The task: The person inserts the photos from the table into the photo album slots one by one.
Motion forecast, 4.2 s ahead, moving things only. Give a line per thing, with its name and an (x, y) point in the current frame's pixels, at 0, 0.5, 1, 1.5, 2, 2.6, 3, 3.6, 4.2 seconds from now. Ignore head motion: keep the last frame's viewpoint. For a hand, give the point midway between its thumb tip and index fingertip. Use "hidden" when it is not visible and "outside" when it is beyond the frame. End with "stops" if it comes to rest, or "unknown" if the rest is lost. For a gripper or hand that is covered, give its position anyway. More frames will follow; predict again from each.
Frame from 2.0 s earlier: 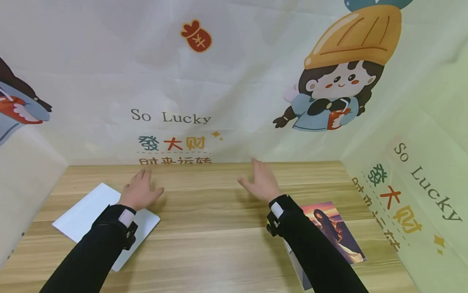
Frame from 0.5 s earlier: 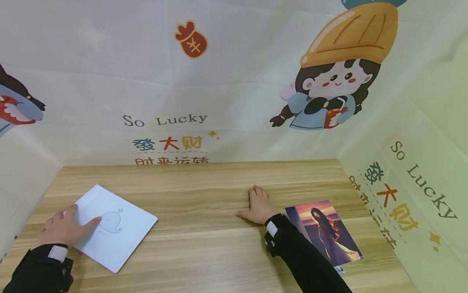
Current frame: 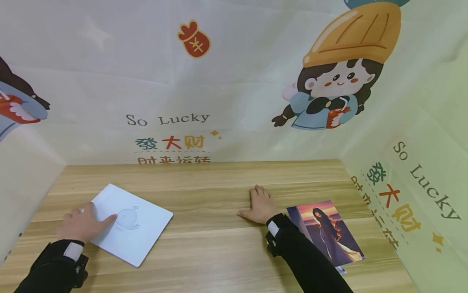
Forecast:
light blue photo album: (126, 225) (160, 219) (190, 212) (207, 208) (216, 206) (226, 203) (226, 201) (220, 205) (218, 208)
left hand: (107, 208) (135, 205) (161, 202) (176, 203) (186, 207) (196, 215) (200, 213) (215, 184) (190, 166)
right hand: (239, 196) (238, 197) (237, 197) (236, 197) (244, 193) (253, 180) (247, 173) (219, 160) (189, 164)

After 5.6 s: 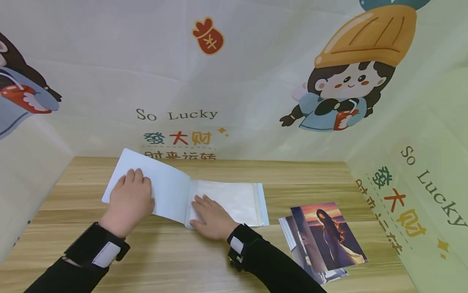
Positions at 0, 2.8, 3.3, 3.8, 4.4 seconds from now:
photo of woman at sunset: (333, 234) hidden (320, 219) (301, 187) (230, 178)
left hand: (147, 188) (177, 209) (181, 210) (183, 210) (178, 186)

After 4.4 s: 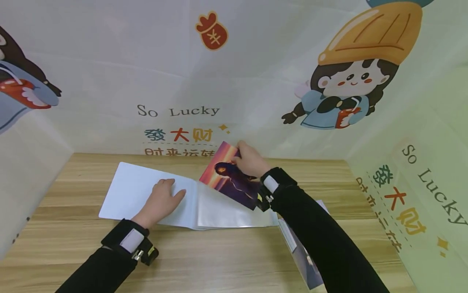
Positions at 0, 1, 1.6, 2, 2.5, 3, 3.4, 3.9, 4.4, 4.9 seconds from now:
photo of woman at sunset: (233, 176) (181, 180) (157, 192) (160, 196) (167, 197) (163, 197) (172, 199) (189, 201) (203, 203) (215, 204)
left hand: (178, 184) (163, 181) (133, 188) (137, 191) (141, 192) (137, 193) (146, 194) (169, 197) (182, 200) (188, 200)
right hand: (228, 155) (207, 163) (235, 197) (238, 199) unknown

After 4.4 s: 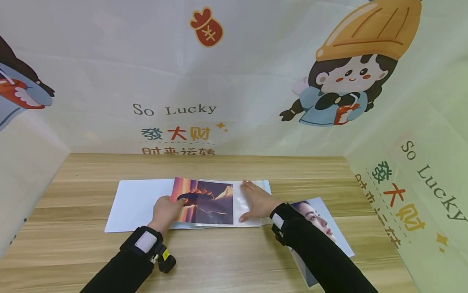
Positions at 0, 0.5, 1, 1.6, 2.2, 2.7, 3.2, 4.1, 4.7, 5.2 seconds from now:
photo of woman at sunset: (202, 202) (213, 203) (222, 204) (226, 203) (224, 205) (220, 205) (216, 193) (173, 186) (153, 192) (155, 197)
left hand: (180, 200) (186, 199) (192, 204) (195, 203) (191, 204) (187, 203) (197, 211) (182, 208) (162, 199) (131, 196)

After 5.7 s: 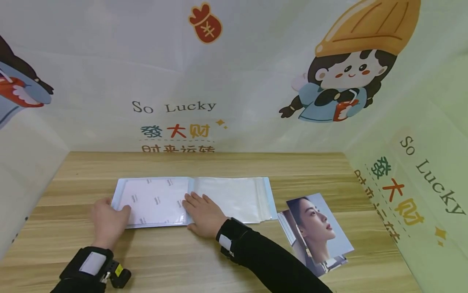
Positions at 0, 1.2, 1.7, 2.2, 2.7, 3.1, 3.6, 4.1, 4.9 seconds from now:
photo of face in profile: (318, 226) (319, 229) (319, 228) (319, 228) (308, 201) (271, 165) (236, 177) (219, 188) (214, 194)
right hand: (184, 209) (293, 200) (297, 207) (300, 203) (298, 174) (278, 151) (249, 165) (233, 172) (231, 178)

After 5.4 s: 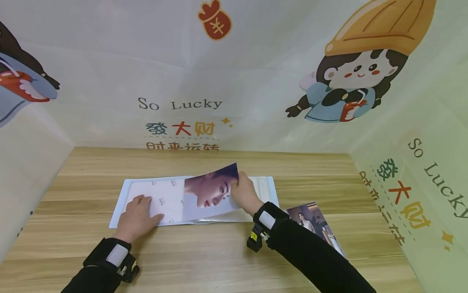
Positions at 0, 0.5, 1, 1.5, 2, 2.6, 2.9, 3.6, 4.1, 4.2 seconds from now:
photo of face in profile: (212, 195) (207, 196) (208, 197) (194, 199) (179, 201) (162, 202) (159, 202) stops
right hand: (228, 178) (226, 181) (237, 181) (222, 182) (205, 188) (185, 189) (180, 192) (227, 181) (290, 199) (299, 203)

